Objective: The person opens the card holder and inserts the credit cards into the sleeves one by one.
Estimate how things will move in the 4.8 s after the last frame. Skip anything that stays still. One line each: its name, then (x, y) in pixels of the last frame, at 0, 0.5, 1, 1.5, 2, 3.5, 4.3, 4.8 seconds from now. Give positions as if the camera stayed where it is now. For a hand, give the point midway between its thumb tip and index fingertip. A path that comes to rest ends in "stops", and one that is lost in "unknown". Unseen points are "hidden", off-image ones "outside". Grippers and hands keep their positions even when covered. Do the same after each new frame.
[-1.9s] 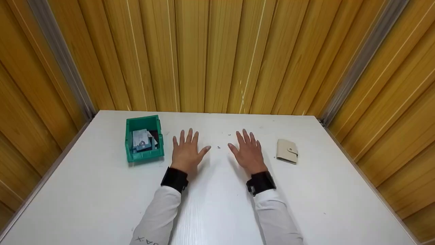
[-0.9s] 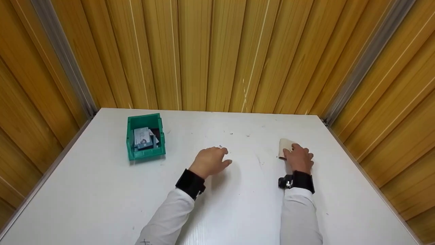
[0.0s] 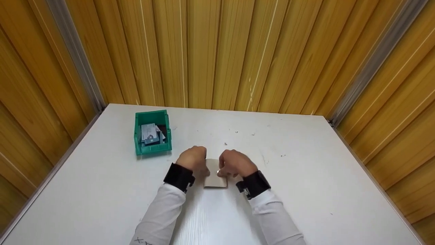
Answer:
beige card holder: (215, 174) (211, 179) (210, 179) (210, 179) (210, 178) (218, 182) (213, 181) (210, 178)
left hand: (211, 170) (209, 175) (209, 175) (208, 175) (209, 175) (220, 175) (212, 173) (207, 167)
right hand: (227, 175) (220, 178) (218, 179) (218, 179) (221, 176) (242, 182) stops

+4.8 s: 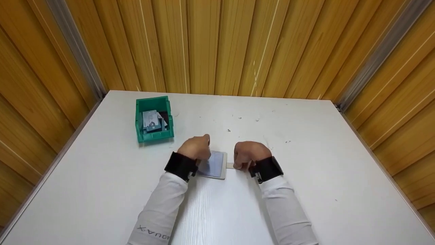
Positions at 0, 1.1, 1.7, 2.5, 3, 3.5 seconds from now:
left hand: (210, 154) (211, 150) (197, 159) (199, 155) (167, 122) (160, 122)
right hand: (243, 170) (245, 169) (255, 169) (257, 154) stops

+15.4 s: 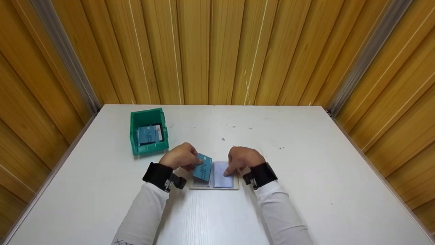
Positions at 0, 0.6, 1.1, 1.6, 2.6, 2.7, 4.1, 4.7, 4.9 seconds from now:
teal credit card: (203, 167) (207, 174) (201, 170) (207, 173) (211, 171) (211, 171) (219, 172) stops
left hand: (204, 164) (208, 171) (203, 168) (209, 172) (210, 169) (210, 169) (215, 168) stops
right hand: (232, 176) (232, 174) (232, 174) (232, 174) (233, 163) (233, 165) (234, 170) stops

